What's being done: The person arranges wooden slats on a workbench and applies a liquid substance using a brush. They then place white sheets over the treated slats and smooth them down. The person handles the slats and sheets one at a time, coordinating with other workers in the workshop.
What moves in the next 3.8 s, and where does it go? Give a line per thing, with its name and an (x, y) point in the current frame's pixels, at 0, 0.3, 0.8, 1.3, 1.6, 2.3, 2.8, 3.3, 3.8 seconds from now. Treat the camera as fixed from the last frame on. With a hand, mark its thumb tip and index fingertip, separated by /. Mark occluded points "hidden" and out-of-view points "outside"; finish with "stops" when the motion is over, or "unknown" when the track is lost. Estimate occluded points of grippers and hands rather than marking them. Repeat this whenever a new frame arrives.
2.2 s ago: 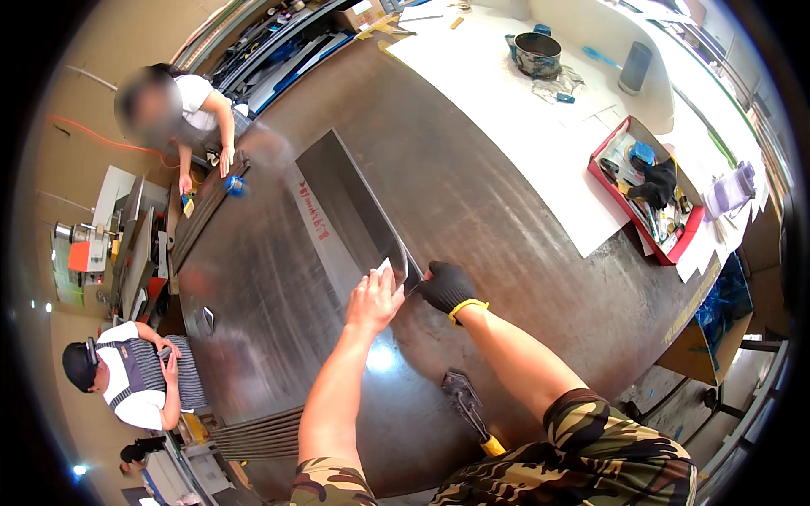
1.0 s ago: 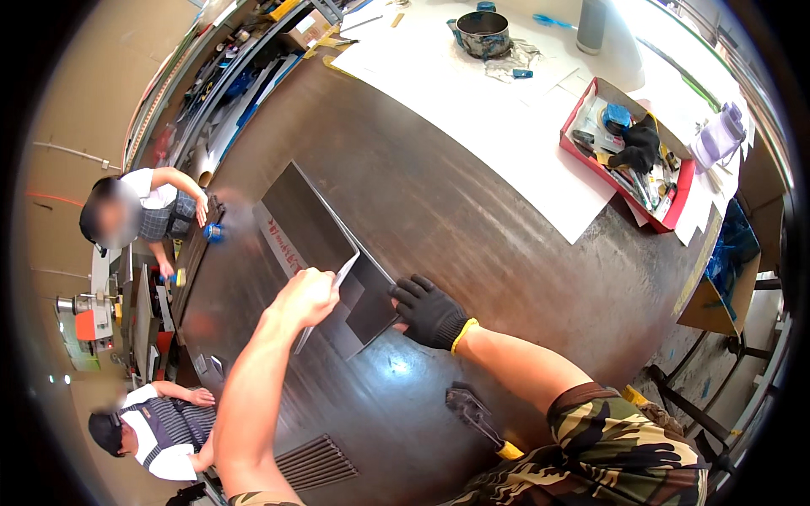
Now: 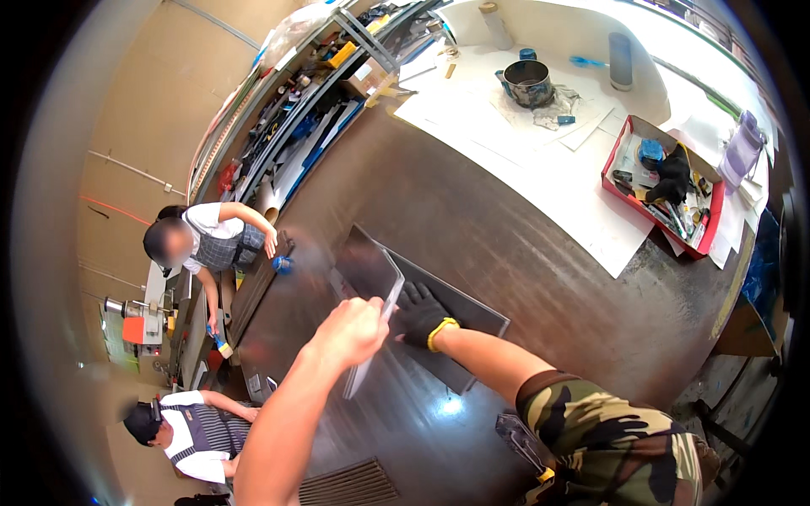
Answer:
dark sheet with red writing and white label: (367, 301) (331, 329) (415, 427) (381, 434) outside outside outside stops
stack of dark glossy sheets: (375, 304) (343, 333) (438, 408) (401, 400) (364, 501) outside outside stops
left hand: (382, 318)/(367, 315) (290, 363)/(289, 353) (470, 503)/(460, 488) outside outside outside outside outside outside
right hand: (401, 340)/(394, 305) (410, 320)/(406, 286) (442, 395)/(434, 404) (436, 448)/(425, 438) outside (422, 501)/(420, 483) (426, 489)/(428, 477) (404, 486)/(417, 481) (426, 493)/(410, 481)

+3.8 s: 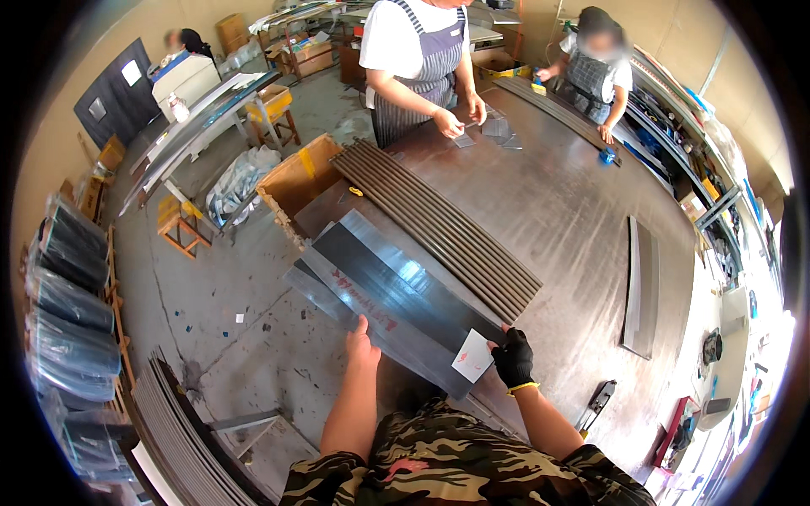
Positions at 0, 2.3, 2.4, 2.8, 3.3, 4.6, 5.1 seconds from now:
dark sheet with red writing and white label: (399, 304) hidden hidden (502, 295) (654, 264) (675, 297) (675, 297)
stack of dark glossy sheets: (383, 316) (402, 302) (409, 302) (416, 302) stops
right hand: (492, 343)/(506, 324) (492, 347)/(506, 350) (501, 344)/(514, 332) (539, 358)/(534, 348) (657, 358)/(656, 351) (597, 319)/(613, 304) (498, 373)/(512, 367)

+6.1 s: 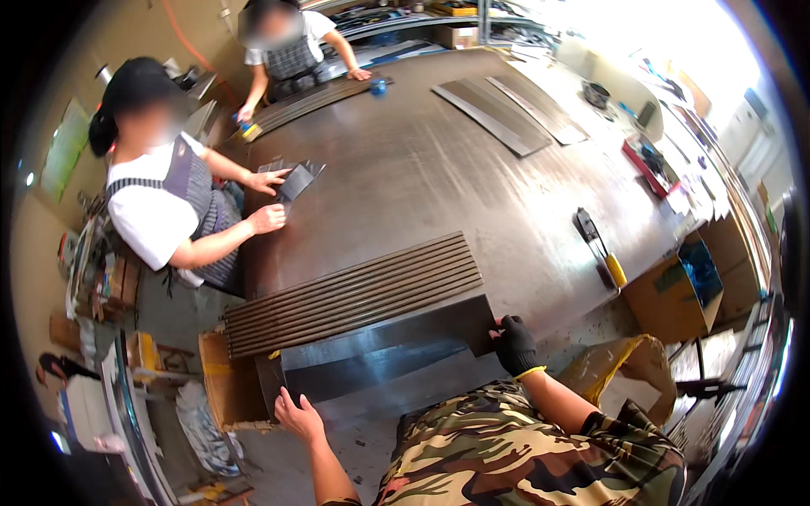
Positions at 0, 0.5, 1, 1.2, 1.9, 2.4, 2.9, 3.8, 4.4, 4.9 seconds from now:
stack of dark glossy sheets: (390, 363) (399, 355) (401, 357) (403, 354) (398, 360) (398, 359) (399, 358) (396, 357) (393, 358) (415, 357)
left hand: (302, 396)/(286, 389) (338, 386)/(318, 372) (340, 369)/(322, 353) (337, 364)/(320, 349) (341, 361)/(321, 346) (314, 386)/(291, 377) (310, 393)/(285, 384) (318, 393)/(297, 384) (331, 385)/(313, 376) (433, 374)/(420, 361)
right hand: (490, 334)/(495, 323) (493, 322)/(495, 316) (493, 313)/(493, 313) (491, 309)/(491, 310) (490, 317)/(491, 310) (503, 311)/(504, 294) (492, 340)/(494, 315) (500, 346)/(500, 329) (497, 345)/(500, 328) (491, 342)/(497, 328)

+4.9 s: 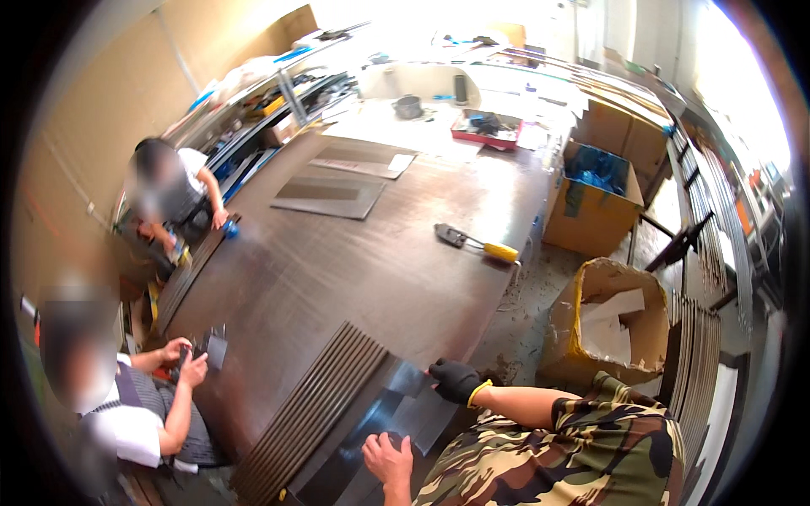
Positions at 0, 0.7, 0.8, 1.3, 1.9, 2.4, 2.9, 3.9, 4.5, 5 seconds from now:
yellow-handled heating iron: (476, 243) (476, 243) (476, 243) (476, 243) (466, 250) (468, 266) (454, 266) (434, 251) (432, 253) (427, 263)
left hand: (407, 440)/(388, 437) (395, 410)/(376, 418) (408, 382)/(390, 385) (476, 313)/(459, 305) (473, 302)/(457, 294) (481, 285)/(462, 295) (493, 273)/(482, 291) (467, 258)/(444, 261) (465, 257)/(443, 266) (461, 270)/(437, 274)
right hand: (434, 386)/(431, 373) (546, 311)/(543, 311) (558, 302)/(556, 300) (517, 270)/(515, 242) (493, 272)/(475, 249) (470, 242)/(457, 220) (493, 211)/(482, 192) (491, 209)/(482, 195) (489, 210)/(480, 196) (490, 214)/(481, 204)

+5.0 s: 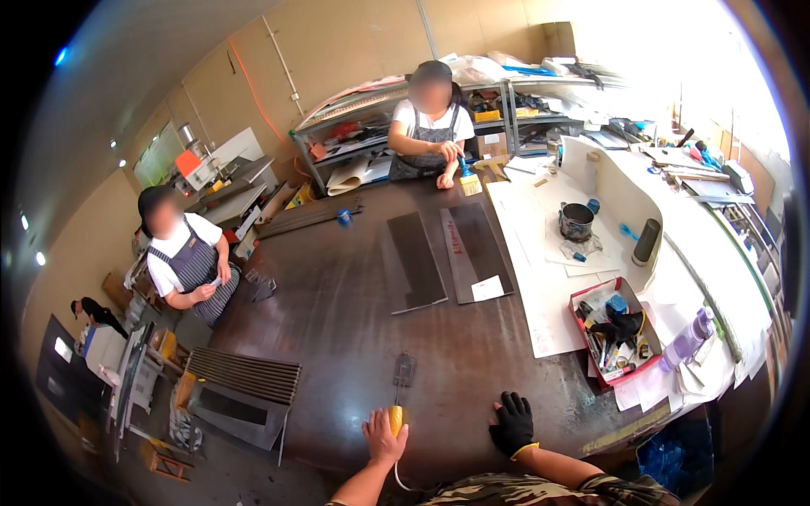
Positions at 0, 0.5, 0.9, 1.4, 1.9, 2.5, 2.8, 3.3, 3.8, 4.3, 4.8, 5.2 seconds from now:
blue-handled paintbrush: (467, 177) (467, 177) (467, 177) (467, 177) (478, 217) (566, 203) (584, 188) (583, 228) (585, 224) (584, 220) (587, 224) (588, 241)
left hand: (407, 429)/(386, 410) (414, 425)/(386, 404) (467, 376)/(452, 358) (475, 367)/(459, 355) stops
right hand: (493, 423)/(498, 406) (540, 414)/(543, 407) (565, 326)/(574, 311) (491, 174)/(497, 166) (468, 188)/(468, 177) (553, 171)/(556, 171) (584, 174)/(587, 175) (590, 211)/(594, 216) (587, 214)/(584, 211) (592, 214)/(589, 209) (593, 225)/(594, 229) (593, 242)/(595, 246)

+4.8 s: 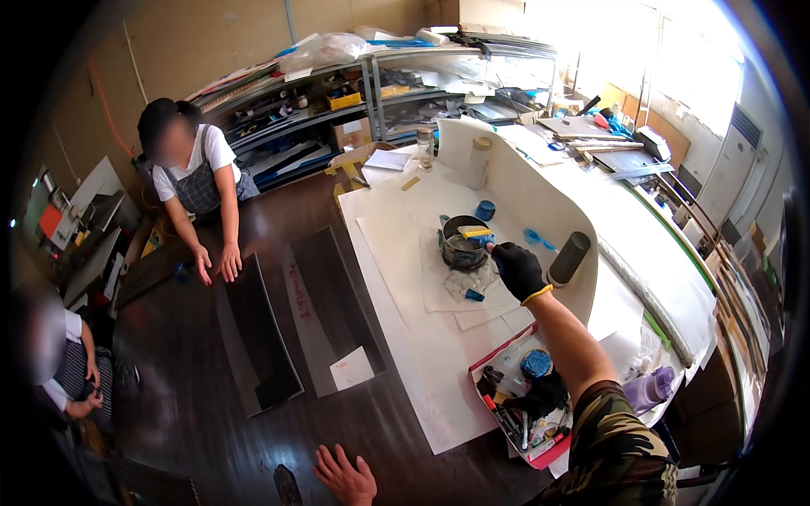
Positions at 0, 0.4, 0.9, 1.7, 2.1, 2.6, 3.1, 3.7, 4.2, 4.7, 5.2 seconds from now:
blue-handled paintbrush: (481, 237) (484, 260) (489, 232) (482, 239) (479, 269) (498, 266) (484, 255) (450, 319) (395, 463) outside outside
right hand: (494, 253)/(494, 256) (495, 278)/(498, 281) (516, 242)/(513, 244) (502, 257)/(500, 253) (499, 276)/(499, 271) (521, 271)/(521, 273) (498, 272)/(496, 270) (496, 319)/(486, 314) (438, 494)/(436, 460) outside outside

